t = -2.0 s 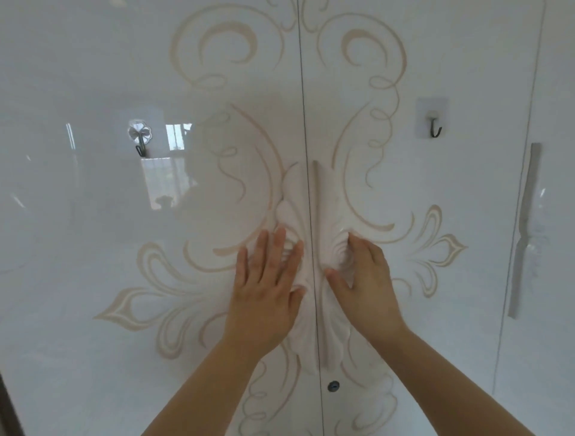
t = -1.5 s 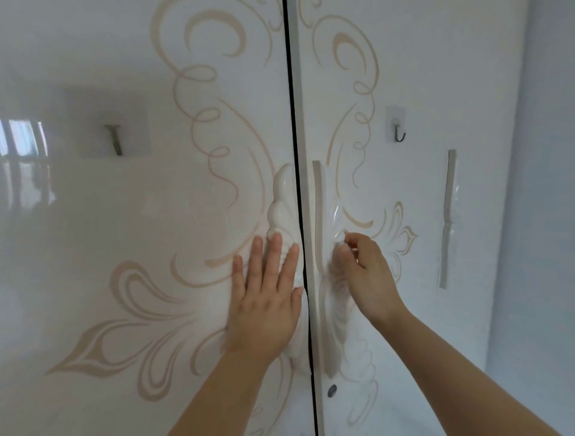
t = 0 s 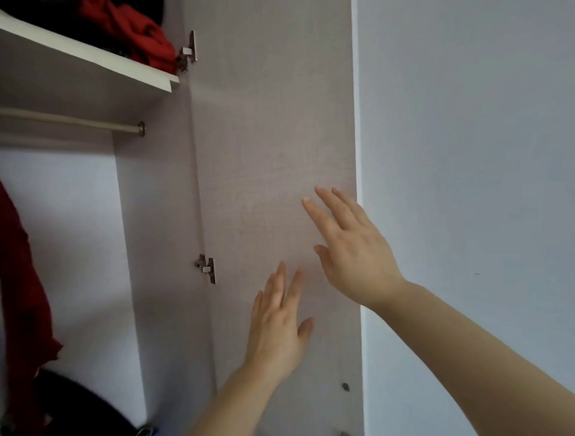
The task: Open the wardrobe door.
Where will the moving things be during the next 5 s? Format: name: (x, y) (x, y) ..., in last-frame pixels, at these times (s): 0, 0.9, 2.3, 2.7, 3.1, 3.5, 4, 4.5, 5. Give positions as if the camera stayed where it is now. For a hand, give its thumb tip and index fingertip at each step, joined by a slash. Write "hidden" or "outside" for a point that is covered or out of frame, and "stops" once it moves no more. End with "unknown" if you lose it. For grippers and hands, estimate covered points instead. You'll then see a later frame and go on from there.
white wardrobe door with keyhole: (279, 216) (297, 223) hidden hidden hidden hidden hidden hidden hidden
left hand: (314, 312)/(296, 269) (302, 288)/(284, 250) outside outside unknown
right hand: (321, 243)/(309, 196) (299, 247)/(289, 229) (10, 367)/outside outside outside unknown

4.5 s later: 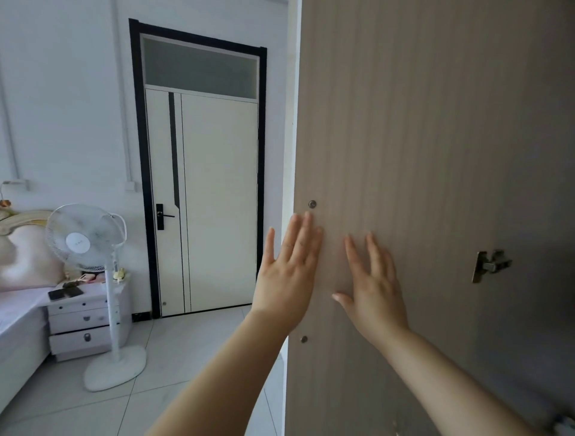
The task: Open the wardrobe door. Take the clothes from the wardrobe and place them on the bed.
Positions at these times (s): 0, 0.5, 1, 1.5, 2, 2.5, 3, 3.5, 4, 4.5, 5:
white wardrobe door with floral pattern: (391, 216) (418, 241) stops
left hand: (303, 264)/(316, 219) (340, 327)/(337, 262) (487, 372)/(472, 310) outside outside outside outside outside outside outside (446, 423)/(428, 389)
right hand: (332, 288)/(351, 233) (380, 317)/(393, 257) (538, 353)/(551, 288) outside outside outside outside outside outside outside (516, 415)/(496, 380)

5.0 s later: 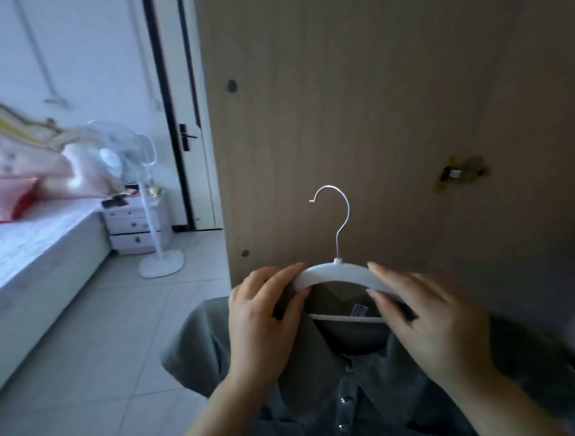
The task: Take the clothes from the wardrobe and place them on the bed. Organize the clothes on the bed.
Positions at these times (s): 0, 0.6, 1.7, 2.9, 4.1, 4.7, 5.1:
olive green button shirt on hanger: (346, 382) outside outside outside outside hidden hidden
left hand: (304, 286)/(302, 262) outside outside outside unknown
right hand: (375, 288)/(373, 262) outside outside outside unknown

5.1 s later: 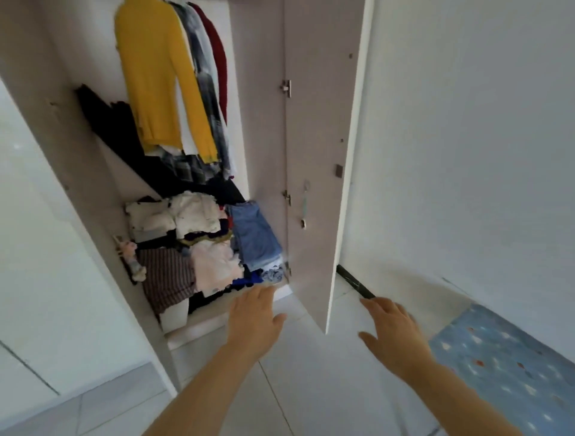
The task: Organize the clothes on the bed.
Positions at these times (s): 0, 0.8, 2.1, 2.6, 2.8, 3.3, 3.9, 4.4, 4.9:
yellow ribbed sweater on hanger: (157, 76) (157, 76) (157, 76) (165, 62) (166, 58) (161, 53) (146, 57) (121, 102) (126, 139)
left hand: (285, 305)/(274, 277) (213, 181)/(201, 168) (139, 54)/(129, 43) (130, 37)/(120, 25) (128, 36)/(119, 24) (127, 14)/outside (120, 19)/outside (99, 74)/(76, 62) (108, 107)/(86, 98)
right hand: (355, 326)/(359, 290) (248, 188)/(244, 169) (149, 53)/(140, 35) (146, 14)/outside (149, 14)/outside (156, 11)/outside (139, 15)/outside (117, 57)/(105, 37) (121, 95)/(106, 77)

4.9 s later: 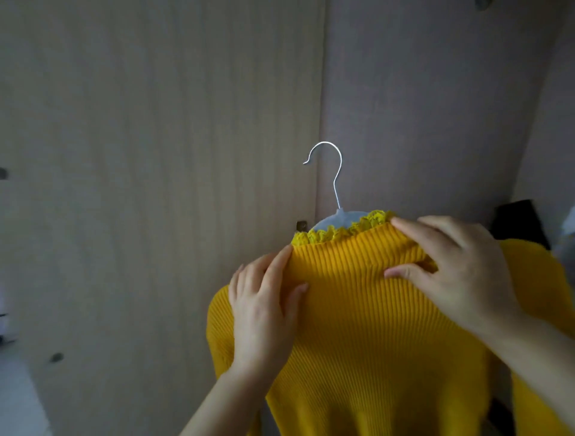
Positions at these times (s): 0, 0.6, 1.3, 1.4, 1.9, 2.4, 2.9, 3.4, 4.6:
yellow ribbed sweater on hanger: (368, 337) outside hidden hidden hidden hidden hidden hidden hidden
left hand: (302, 279)/(286, 246) outside unknown
right hand: (383, 264)/(398, 215) outside unknown

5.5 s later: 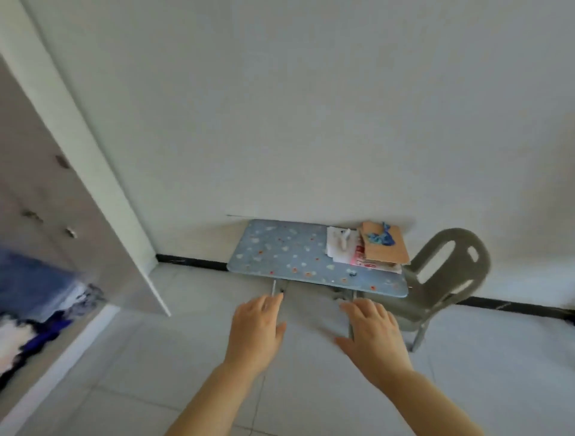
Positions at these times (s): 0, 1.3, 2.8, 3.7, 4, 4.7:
left hand: (287, 315)/(283, 285) outside outside outside outside outside
right hand: (328, 332)/(335, 296) outside outside outside outside outside

